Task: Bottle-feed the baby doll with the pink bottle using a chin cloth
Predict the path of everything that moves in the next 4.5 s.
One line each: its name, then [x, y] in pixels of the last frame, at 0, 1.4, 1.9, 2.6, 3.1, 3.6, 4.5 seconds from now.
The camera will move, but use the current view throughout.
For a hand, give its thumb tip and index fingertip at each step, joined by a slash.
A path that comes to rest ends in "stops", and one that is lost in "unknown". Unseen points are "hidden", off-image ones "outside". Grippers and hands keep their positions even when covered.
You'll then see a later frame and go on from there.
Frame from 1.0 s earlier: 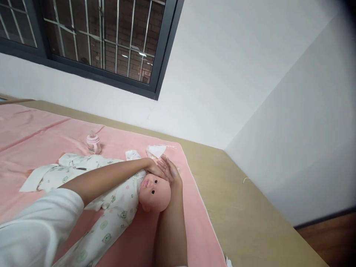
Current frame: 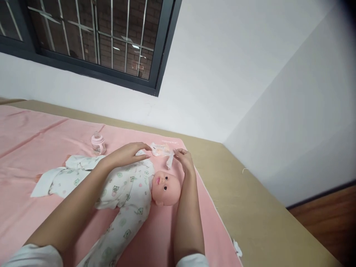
white chin cloth: [161, 152] [148, 162] [146, 190] [149, 190] [148, 189] [151, 181] [152, 180]
left hand: [151, 155]/[152, 151] [149, 159]/[149, 159] [154, 182]/[145, 182] [154, 180]/[148, 183] [151, 178]/[148, 180] [151, 173]/[155, 174] [152, 171]/[160, 174]
right hand: [174, 149]/[176, 153] [165, 144]/[169, 134] [171, 158]/[166, 155] [167, 159]/[165, 158] stops

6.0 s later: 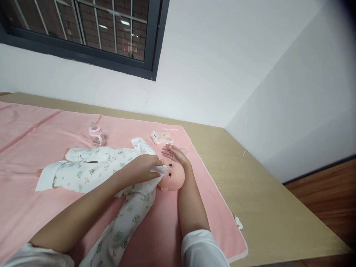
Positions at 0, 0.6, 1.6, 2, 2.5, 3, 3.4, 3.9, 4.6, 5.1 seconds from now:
white chin cloth: [156, 177] [155, 174] [156, 170] [157, 167] [157, 177] [158, 173] [156, 166] [150, 150] [169, 147] [168, 140]
left hand: [156, 171]/[159, 173] [155, 167]/[153, 171] [155, 161]/[161, 164] [155, 159]/[163, 160] [158, 167]/[166, 170] [160, 163]/[165, 167] [158, 156]/[163, 157] [150, 156]/[153, 138] [125, 134]/[124, 126] [85, 120]/[85, 118]
right hand: [169, 147]/[167, 145] [169, 147]/[167, 145] [167, 146]/[166, 145] [168, 146]/[167, 145] [169, 146]/[167, 145] [169, 146]/[167, 145] [168, 146]/[167, 145] [169, 135]/[164, 135] [177, 142]/[172, 139] [175, 138]/[173, 132]

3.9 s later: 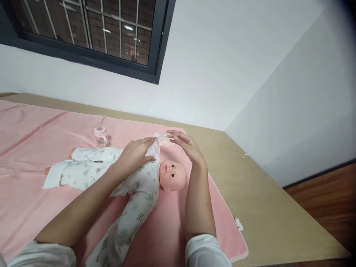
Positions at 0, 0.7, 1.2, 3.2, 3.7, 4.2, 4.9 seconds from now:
white chin cloth: [154, 151] [172, 149] [171, 142] [163, 137] stops
pink baby bottle: [102, 136] [102, 136] [102, 136] [102, 137] [102, 136] [111, 131] [154, 157]
clear bottle cap: [184, 154] hidden hidden [185, 154] [185, 154] [189, 146] [178, 136]
left hand: [154, 157]/[156, 139] [131, 135]/[130, 127] [93, 121]/[92, 119] [103, 140]/[100, 129] [104, 140]/[100, 130] [115, 133]/[114, 119] [151, 162]/[155, 134]
right hand: [173, 137]/[168, 137] [179, 144]/[174, 141] [177, 140]/[175, 135] [183, 154]/[191, 148] [183, 155]/[190, 149] [184, 146]/[192, 140] [174, 142]/[182, 127]

